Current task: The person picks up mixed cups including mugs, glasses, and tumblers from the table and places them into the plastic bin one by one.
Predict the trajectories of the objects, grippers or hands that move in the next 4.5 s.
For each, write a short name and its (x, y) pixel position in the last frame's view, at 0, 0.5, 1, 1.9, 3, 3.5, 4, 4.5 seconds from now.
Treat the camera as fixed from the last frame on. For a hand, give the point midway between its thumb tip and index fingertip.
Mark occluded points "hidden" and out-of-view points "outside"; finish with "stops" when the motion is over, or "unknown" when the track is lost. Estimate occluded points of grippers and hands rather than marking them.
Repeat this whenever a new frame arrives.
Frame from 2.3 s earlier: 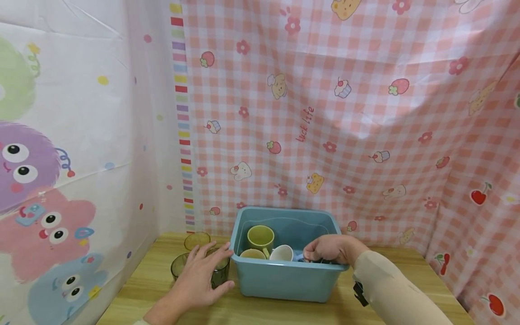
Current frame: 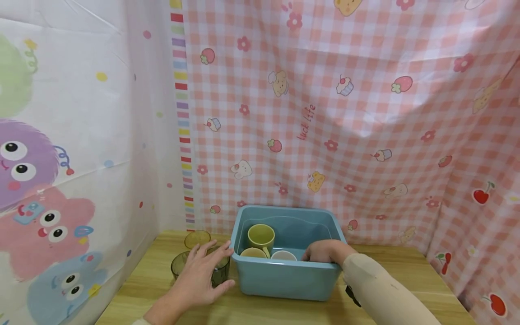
right hand: (301, 264) (299, 244) (308, 234) (336, 250) (340, 259) (340, 255) stops

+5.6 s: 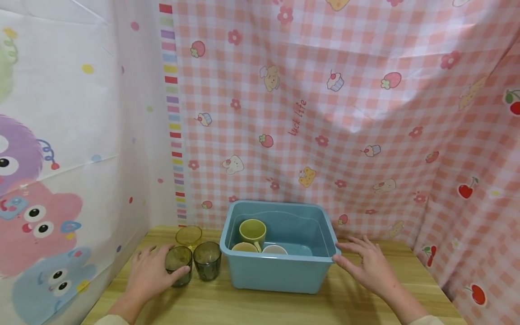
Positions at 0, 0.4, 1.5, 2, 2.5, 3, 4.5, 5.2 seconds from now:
smoky gray glass tumbler: (180, 265) (180, 265) (181, 266) (175, 269) (172, 254) (177, 233) (232, 203) (259, 211)
left hand: (184, 252) (185, 252) (186, 252) (180, 251) (176, 240) (179, 220) (229, 194) (256, 201)

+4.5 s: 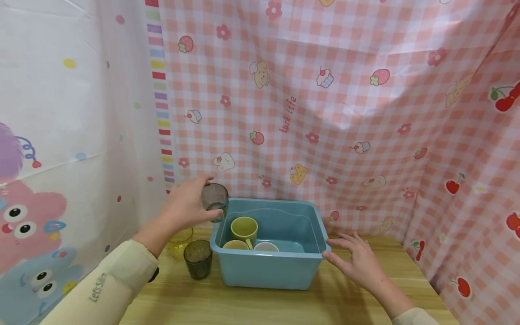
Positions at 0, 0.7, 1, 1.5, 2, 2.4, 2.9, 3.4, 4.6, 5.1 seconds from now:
smoky gray glass tumbler: (215, 201) (245, 208) (253, 210) (263, 211) (269, 211) (273, 213) (273, 217) (272, 223) (273, 232) (273, 233)
left hand: (219, 191) (247, 199) (255, 201) (265, 203) (271, 203) (274, 204) (275, 209) (275, 213) (274, 224) (273, 225)

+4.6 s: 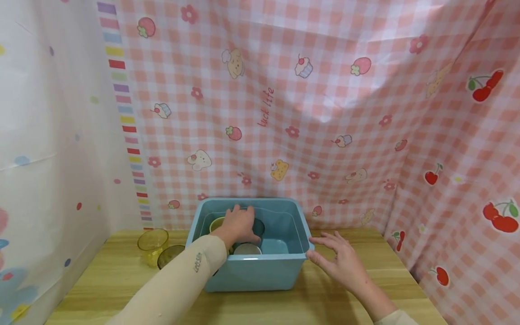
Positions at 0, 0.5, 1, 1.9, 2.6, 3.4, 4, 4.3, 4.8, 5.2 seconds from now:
left hand: (256, 224) (255, 225) (255, 227) (255, 227) (248, 212) (203, 197) (179, 204) (168, 206) (156, 219) (152, 224)

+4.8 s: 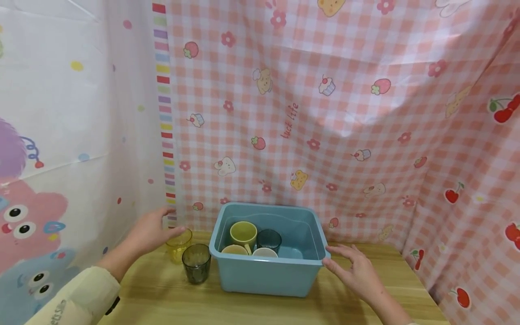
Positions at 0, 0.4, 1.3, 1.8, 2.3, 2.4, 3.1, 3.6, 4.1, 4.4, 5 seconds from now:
left hand: (184, 216) (180, 221) (185, 228) (186, 230) (185, 230) (185, 231) (184, 231) (185, 231) (185, 231) (185, 230) (180, 229)

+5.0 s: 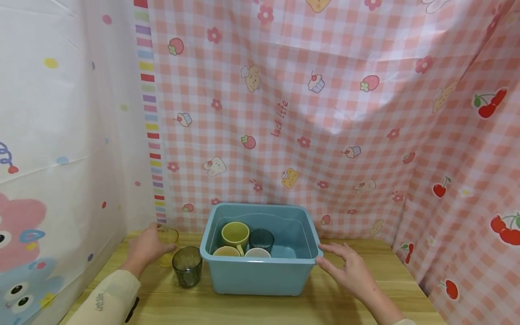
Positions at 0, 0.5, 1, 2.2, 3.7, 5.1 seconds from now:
yellow glass tumbler: (167, 246) (161, 236) (158, 227) (174, 212) (192, 202) (223, 199)
left hand: (170, 232) (164, 225) (163, 218) (178, 204) (196, 196) (228, 192)

